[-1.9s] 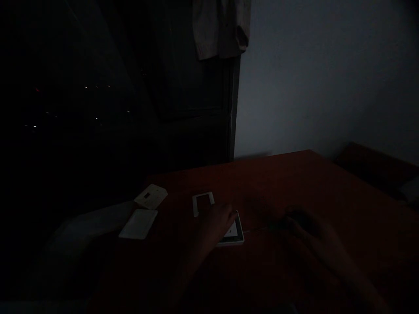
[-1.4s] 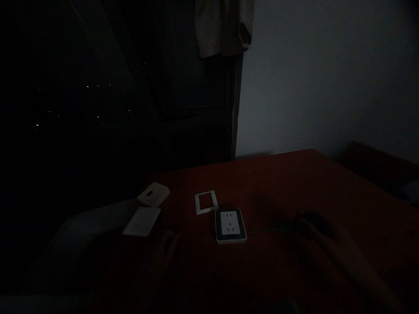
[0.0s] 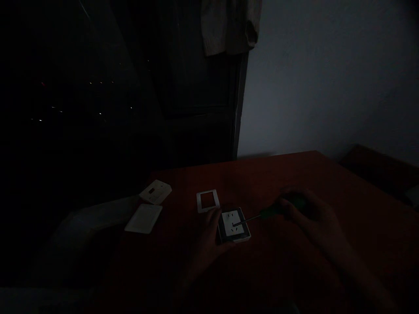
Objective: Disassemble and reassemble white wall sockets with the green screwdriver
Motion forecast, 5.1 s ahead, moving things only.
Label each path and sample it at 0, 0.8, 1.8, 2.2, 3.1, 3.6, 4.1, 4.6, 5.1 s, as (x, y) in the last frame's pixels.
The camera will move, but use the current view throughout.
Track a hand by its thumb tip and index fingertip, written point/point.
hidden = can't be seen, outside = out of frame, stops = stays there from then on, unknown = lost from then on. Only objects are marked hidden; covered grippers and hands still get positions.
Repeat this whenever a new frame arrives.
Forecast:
green screwdriver: (275, 210) (243, 204) (226, 199) (222, 198) (224, 198) (229, 203) (230, 198) stops
right hand: (282, 202)/(282, 195) (242, 201)/(239, 191) (220, 193)/(225, 188) (222, 202)/(217, 191) (223, 199)/(220, 186) (226, 191)/(228, 184) (230, 198)/(222, 183) (231, 198)/(223, 178) (227, 196)/(225, 182)

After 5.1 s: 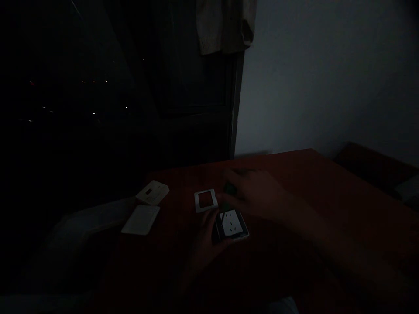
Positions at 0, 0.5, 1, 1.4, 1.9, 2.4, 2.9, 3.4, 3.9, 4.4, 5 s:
green screwdriver: (228, 196) (229, 196) (230, 196) (230, 196) (231, 196) (234, 197) (233, 199) (275, 199) (278, 209) (272, 210) (269, 208)
left hand: (228, 239)/(220, 210) (228, 239)/(220, 209) (228, 239)/(220, 210) (228, 239)/(220, 210) (229, 239)/(221, 210) (228, 239)/(220, 209) (229, 239)/(220, 209) (218, 227)/(223, 220) (220, 223)/(224, 226) (221, 225)/(223, 227) (220, 221)/(221, 225)
right hand: (225, 196)/(223, 182) (226, 195)/(227, 186) (231, 197)/(222, 182) (232, 199)/(221, 182) (233, 198)/(223, 180) (231, 193)/(229, 178) (236, 205)/(222, 191) (281, 195)/(281, 190) (287, 207)/(287, 202) (284, 207)/(282, 203) (276, 206)/(274, 199)

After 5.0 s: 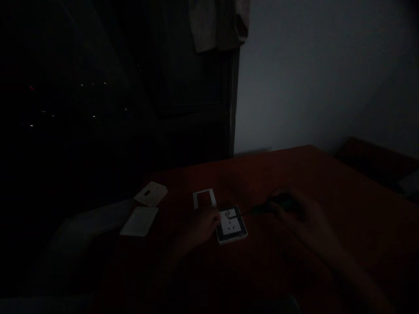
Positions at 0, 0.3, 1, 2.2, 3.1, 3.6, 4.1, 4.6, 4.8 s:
green screwdriver: (266, 208) (255, 207) (235, 201) (232, 202) (241, 204) (240, 206) (241, 208) (257, 207) (267, 211)
left hand: (218, 220)/(220, 225) (218, 219)/(220, 225) (218, 219)/(221, 223) (218, 220)/(221, 225) (226, 241)/(222, 230) stops
right hand: (273, 205)/(272, 198) (259, 206)/(256, 200) (229, 204)/(236, 198) (238, 209)/(230, 198) (245, 206)/(239, 200) (255, 213)/(237, 201) (256, 215)/(237, 203) (268, 203)/(262, 197) (280, 206)/(276, 201)

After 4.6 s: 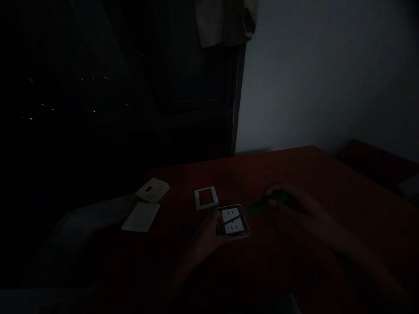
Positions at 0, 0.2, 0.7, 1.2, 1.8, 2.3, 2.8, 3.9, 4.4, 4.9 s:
green screwdriver: (261, 206) (270, 210) (276, 214) (276, 215) (276, 215) (265, 218) (260, 219) (259, 217) (257, 217) (249, 215)
white five-hole socket module: (232, 221) (232, 221) (232, 221) (232, 221) (232, 221) (232, 221) (232, 221) (232, 221) (233, 224) (223, 221)
white socket back box: (236, 236) (236, 237) (235, 236) (235, 236) (235, 236) (235, 236) (235, 236) (235, 236) (235, 236) (240, 224)
left hand: (227, 238)/(224, 226) (227, 237)/(222, 226) (220, 221)/(223, 220) (222, 221)/(223, 221) (188, 215)/(189, 218) (183, 224)/(186, 225) (179, 219)/(184, 221) (225, 233)/(226, 210) (237, 245)/(234, 212) (225, 237)/(223, 205)
right hand: (272, 202)/(266, 196) (283, 205)/(279, 200) (292, 211)/(287, 207) (290, 212)/(285, 208) (291, 211)/(287, 209) (280, 219)/(270, 215) (277, 220)/(267, 216) (265, 221)/(257, 219) (263, 222)/(255, 220) (244, 220)/(242, 218)

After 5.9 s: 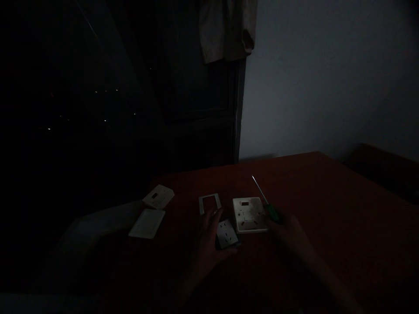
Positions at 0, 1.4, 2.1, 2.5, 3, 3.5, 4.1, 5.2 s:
green screwdriver: (270, 208) (262, 220) (262, 222) (260, 222) (259, 221) (247, 225) (246, 226) (245, 228)
white square faceplate frame: (210, 204) (210, 204) (212, 205) (213, 203) (218, 211) (229, 235) stops
white socket back box: (249, 215) (189, 190) stops
left hand: (232, 251)/(223, 209) (186, 200)/(193, 185) (209, 217)/(215, 213) (210, 215)/(217, 212) (214, 227)/(222, 221) (226, 261)/(240, 252) (224, 258)/(227, 226) (225, 255)/(229, 219)
right hand: (264, 218)/(261, 215) (259, 227)/(255, 225) (258, 230)/(255, 224) (258, 230)/(254, 224) (256, 229)/(252, 229) (245, 231)/(240, 227) (244, 233)/(239, 227) (245, 235)/(239, 225)

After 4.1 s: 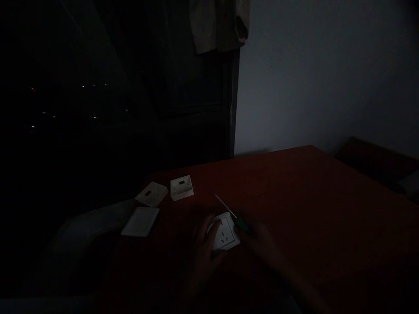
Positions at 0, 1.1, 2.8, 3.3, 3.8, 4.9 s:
green screwdriver: (239, 222) (239, 223) (237, 220) (231, 217) (220, 213) (200, 206)
white five-hole socket module: (224, 233) (224, 232) (175, 209) (177, 210) (177, 209) (172, 213)
white square faceplate frame: (224, 233) (224, 232) (175, 209) (177, 210) (177, 209) (172, 213)
left hand: (218, 253)/(221, 222) (219, 250)/(222, 215) (179, 216)/(172, 196) (179, 212)/(174, 201) (179, 217)/(173, 199) (216, 237)/(223, 225)
right hand: (238, 228)/(232, 222) (238, 230)/(232, 220) (238, 224)/(234, 224) (233, 221)/(224, 210) (220, 218)/(215, 209) (207, 197)/(203, 196)

